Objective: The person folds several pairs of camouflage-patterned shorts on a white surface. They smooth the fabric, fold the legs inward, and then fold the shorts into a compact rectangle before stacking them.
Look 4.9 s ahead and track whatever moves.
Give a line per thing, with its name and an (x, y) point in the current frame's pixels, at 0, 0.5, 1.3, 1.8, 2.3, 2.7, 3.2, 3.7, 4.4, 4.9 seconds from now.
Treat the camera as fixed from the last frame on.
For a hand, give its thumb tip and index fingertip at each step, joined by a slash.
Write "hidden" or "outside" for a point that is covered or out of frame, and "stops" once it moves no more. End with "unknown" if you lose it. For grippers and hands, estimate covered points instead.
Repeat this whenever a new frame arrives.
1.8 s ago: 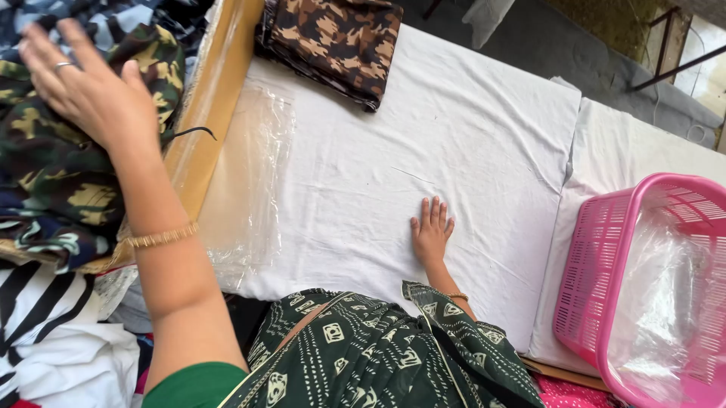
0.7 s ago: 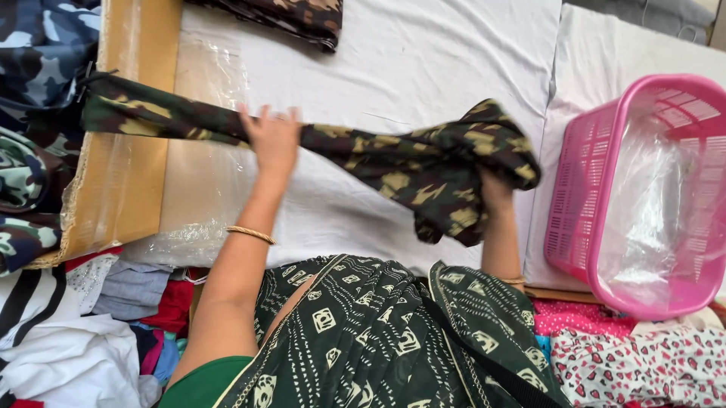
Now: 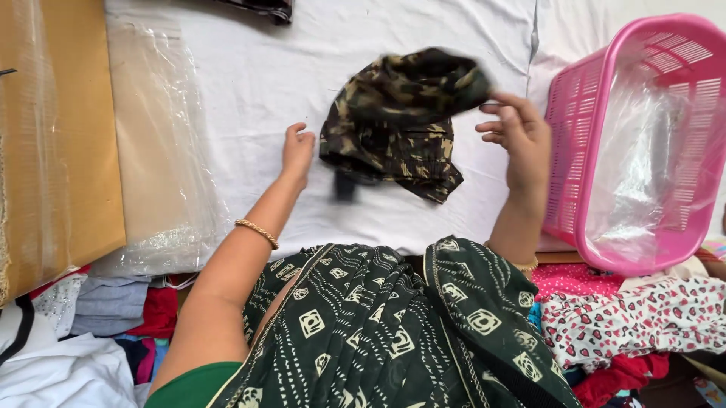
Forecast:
green camouflage pants: (397, 119) (380, 115) (346, 121) (370, 130) (395, 132) (441, 114) (365, 129) (364, 120) (362, 123) (397, 122)
left hand: (312, 135)/(305, 124) (317, 130)/(313, 113) (315, 141)/(309, 119) (304, 147)/(303, 132) (369, 174)/(361, 140) (336, 69)/(331, 53) (272, 69)/(265, 62) (237, 77)/(243, 71) (246, 86)/(224, 62) (319, 117)/(307, 97)
right hand: (505, 108)/(496, 95) (403, 178)/(404, 140) (342, 170)/(346, 153) (492, 124)/(514, 114) (425, 113)/(422, 96) (556, 124)/(558, 123) (319, 210)/(309, 203) (322, 175)/(315, 163) (314, 192)/(304, 181) (326, 111)/(329, 96)

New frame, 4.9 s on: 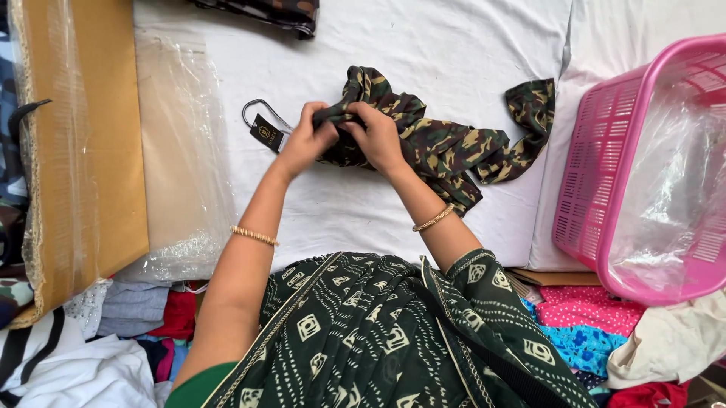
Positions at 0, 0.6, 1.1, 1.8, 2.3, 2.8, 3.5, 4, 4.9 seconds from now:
green camouflage pants: (414, 136) (344, 157) (347, 156) (385, 113) (377, 114) (379, 116) (384, 130) (391, 133) (386, 111)
left hand: (338, 129)/(327, 110) (217, 123)/(213, 102) (214, 115)/(209, 101) (266, 111)/(233, 59) (236, 118)/(236, 89) (233, 114)/(232, 83) (235, 140)/(230, 98) (240, 103)/(230, 71) (221, 126)/(187, 121)
right hand: (345, 124)/(348, 110) (443, 235)/(429, 212) (508, 178)/(499, 163) (520, 125)/(548, 115) (602, 127)/(601, 125) (550, 117)/(559, 107) (531, 170)/(532, 155) (501, 199)/(496, 193) (517, 154)/(526, 133)

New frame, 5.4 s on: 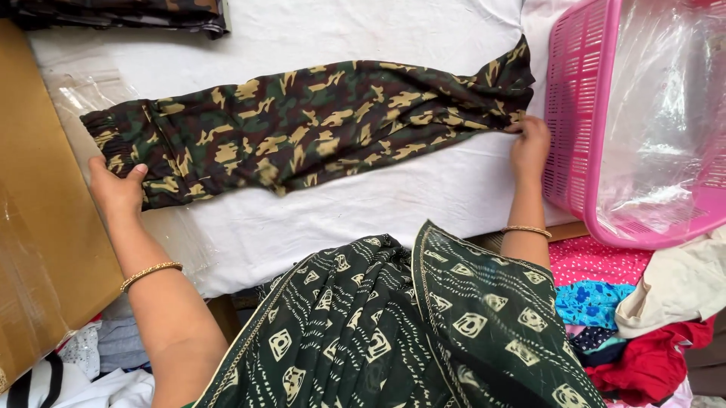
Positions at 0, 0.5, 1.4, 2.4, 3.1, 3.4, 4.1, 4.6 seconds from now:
green camouflage pants: (312, 122) (315, 123) (309, 131) (321, 129) (349, 167) (352, 111) (277, 116) (270, 117)
left hand: (144, 168)/(105, 159) (148, 169)/(107, 162) (104, 126)/(70, 113) (103, 154)/(92, 143) (33, 178)/(42, 170) (128, 114)/(130, 113) (141, 133)/(96, 103) (289, 107)/(272, 99)
right hand: (519, 136)/(510, 130) (563, 117)/(571, 110) (515, 115)/(525, 103) (576, 106)/(588, 103) (716, 114)/(709, 113) (622, 63)/(642, 51) (393, 78)/(391, 47) (315, 133)/(315, 91)

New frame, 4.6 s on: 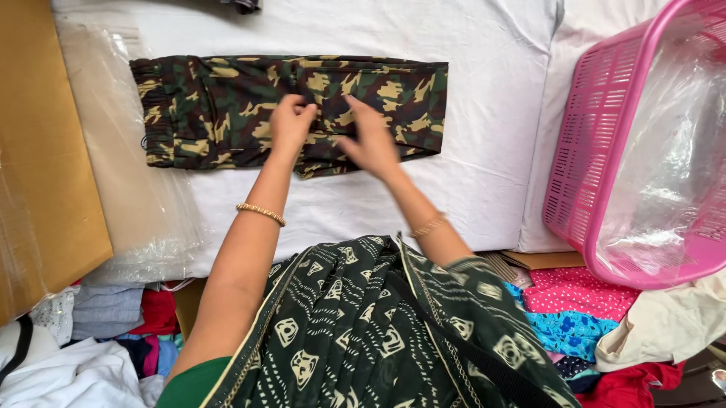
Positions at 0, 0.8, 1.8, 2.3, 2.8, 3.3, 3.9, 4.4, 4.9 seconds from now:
green camouflage pants: (295, 113) (353, 113) (337, 119) (294, 113) (288, 113) (283, 111) (292, 109) (338, 106) (362, 106)
left hand: (314, 106)/(297, 95) (362, 134)/(364, 100) (370, 129)/(368, 93) (331, 99)/(323, 90) (330, 128)/(325, 93) (345, 128)/(342, 104) (283, 113)/(286, 115) (177, 112)/(154, 102) (322, 127)/(321, 116)
right hand: (339, 137)/(347, 96) (386, 144)/(377, 131) (564, 116)/(569, 111) (394, 137)/(392, 123) (383, 105)/(398, 71) (405, 124)/(420, 95) (426, 108)/(446, 89) (482, 103)/(486, 95) (507, 106)/(523, 101)

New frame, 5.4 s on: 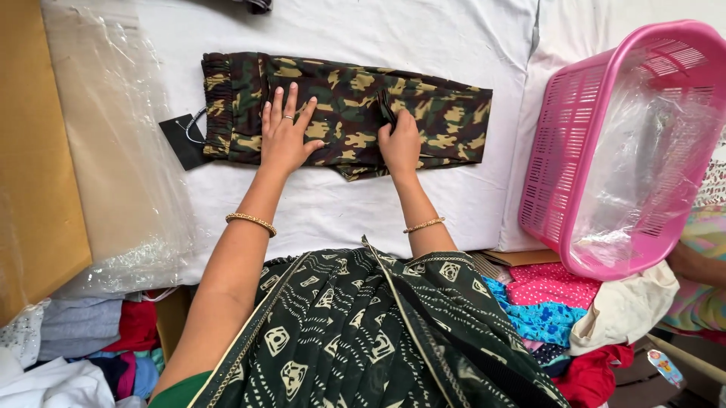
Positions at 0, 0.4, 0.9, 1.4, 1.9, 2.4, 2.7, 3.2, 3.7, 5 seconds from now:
green camouflage pants: (346, 114) (341, 114) (343, 115) (295, 109) (286, 105) (291, 106) (293, 109) (295, 107) (303, 102) (297, 108)
left hand: (323, 146)/(316, 100) (363, 147)/(368, 113) (368, 146)/(369, 114) (277, 104)/(266, 82) (241, 85)/(232, 50) (282, 98)/(274, 60) (281, 97)/(276, 62) (247, 116)/(226, 98) (231, 135)/(211, 114) (286, 116)/(279, 94)
right hand: (386, 125)/(396, 118) (371, 124)/(379, 101) (463, 129)/(469, 124) (308, 137)/(302, 125) (338, 108)/(338, 92) (335, 82)/(353, 53) (343, 86)/(360, 58) (338, 119)/(346, 102) (356, 117)/(363, 105) (307, 116)/(313, 85)

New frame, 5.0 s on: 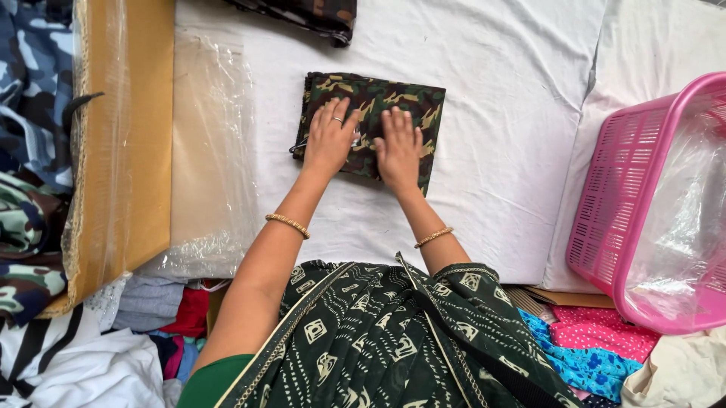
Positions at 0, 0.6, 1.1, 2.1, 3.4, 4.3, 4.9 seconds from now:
green camouflage pants: (370, 130) (374, 135) (376, 120) outside outside stops
blue camouflage pants: (34, 102) (34, 102) (34, 102) (34, 102) (34, 102) outside (220, 78)
left hand: (358, 136)/(355, 116) (333, 125)/(325, 95) (337, 125)/(337, 89) outside (405, 29)/outside outside (420, 243)/(423, 234)
right hand: (377, 138)/(386, 111) (433, 138)/(449, 124) (421, 127)/(447, 102) outside (420, 51)/(431, 14) (372, 196)/(366, 172) (378, 178)/(367, 161)

